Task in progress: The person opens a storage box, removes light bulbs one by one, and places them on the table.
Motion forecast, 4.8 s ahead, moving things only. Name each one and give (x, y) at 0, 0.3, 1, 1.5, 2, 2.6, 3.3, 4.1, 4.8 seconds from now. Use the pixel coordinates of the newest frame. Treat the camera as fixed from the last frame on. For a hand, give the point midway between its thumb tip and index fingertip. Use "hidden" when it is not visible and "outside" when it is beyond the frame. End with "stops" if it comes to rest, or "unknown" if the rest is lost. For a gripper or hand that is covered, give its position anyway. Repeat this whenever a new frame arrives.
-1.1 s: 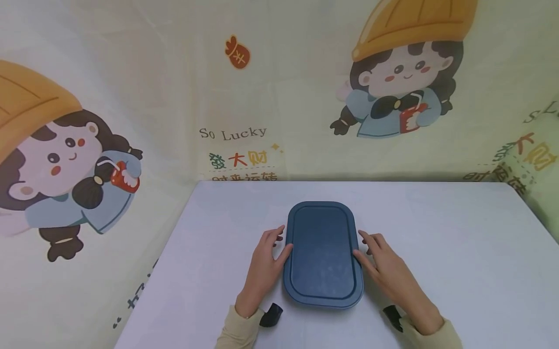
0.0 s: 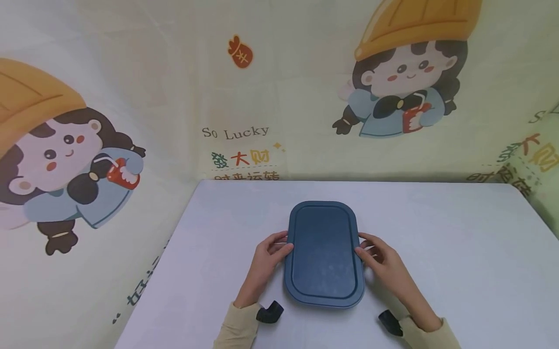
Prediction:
dark blue box lid: (323, 252) (323, 252) (324, 252) (323, 252) (324, 251) (324, 249) (317, 249) (305, 248) (289, 246)
left hand: (290, 241) (290, 242) (290, 242) (289, 241) (290, 242) (289, 240) (283, 238) (271, 239) (256, 238)
right hand: (358, 244) (358, 245) (360, 247) (360, 247) (360, 247) (362, 245) (355, 246) (342, 245) (325, 245)

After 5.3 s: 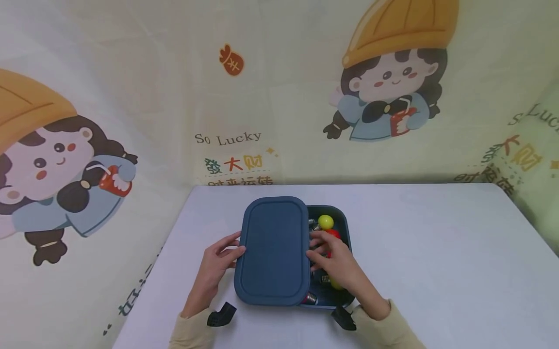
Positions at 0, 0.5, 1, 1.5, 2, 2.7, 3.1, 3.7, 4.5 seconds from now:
dark blue box lid: (273, 249) (265, 254) (255, 257) (248, 256) (242, 257) (237, 257) (233, 258) stops
left hand: (241, 243) (234, 247) (225, 252) (219, 250) (216, 250) (211, 252) (207, 253) (204, 256) (201, 257)
right hand: (307, 248) (296, 250) (285, 254) (275, 253) (267, 253) (260, 255) (257, 257) (254, 260) (253, 264)

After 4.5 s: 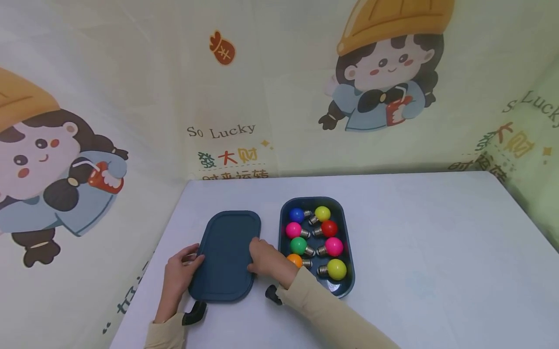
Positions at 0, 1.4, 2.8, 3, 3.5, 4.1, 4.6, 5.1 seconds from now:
left hand: (197, 253) (222, 246) (269, 242) (272, 244) (281, 246) stops
right hand: (250, 258) (256, 253) (294, 242) (301, 242) (313, 238) (311, 229) (304, 225) (299, 222)

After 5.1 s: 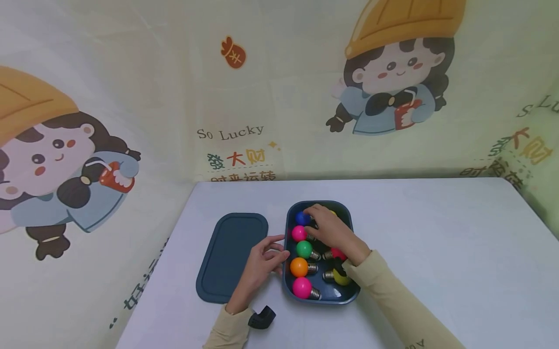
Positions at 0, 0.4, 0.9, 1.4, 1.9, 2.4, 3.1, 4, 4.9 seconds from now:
blue light bulb: (304, 219) (304, 218) (303, 217) (303, 218) (304, 217) (306, 217) (318, 210) (345, 206) (365, 213)
right hand: (304, 223) (303, 220) (301, 218) (301, 218) (302, 218) (304, 218) (319, 213) (346, 209) (366, 215)

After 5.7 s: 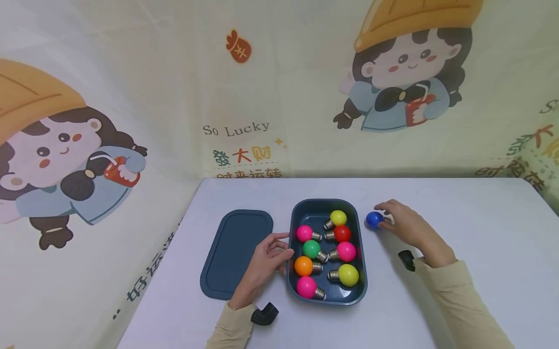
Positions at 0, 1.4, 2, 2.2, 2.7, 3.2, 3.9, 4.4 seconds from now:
right hand: (379, 221) (349, 220) (324, 225) (318, 228) (308, 232) (303, 234) (303, 232) (302, 230)

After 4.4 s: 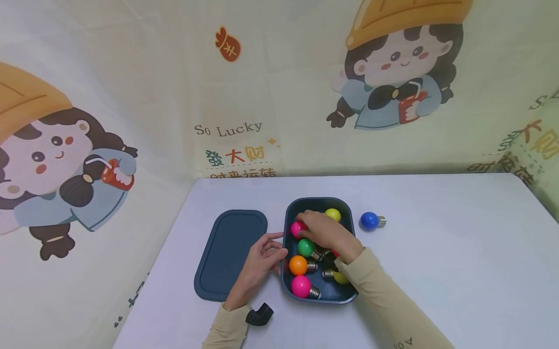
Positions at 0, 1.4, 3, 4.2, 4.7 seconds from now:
pink light bulb: (300, 229) (321, 226) (368, 226) (375, 238) (374, 237)
right hand: (296, 230) (321, 229) (371, 232) (375, 244) (375, 242)

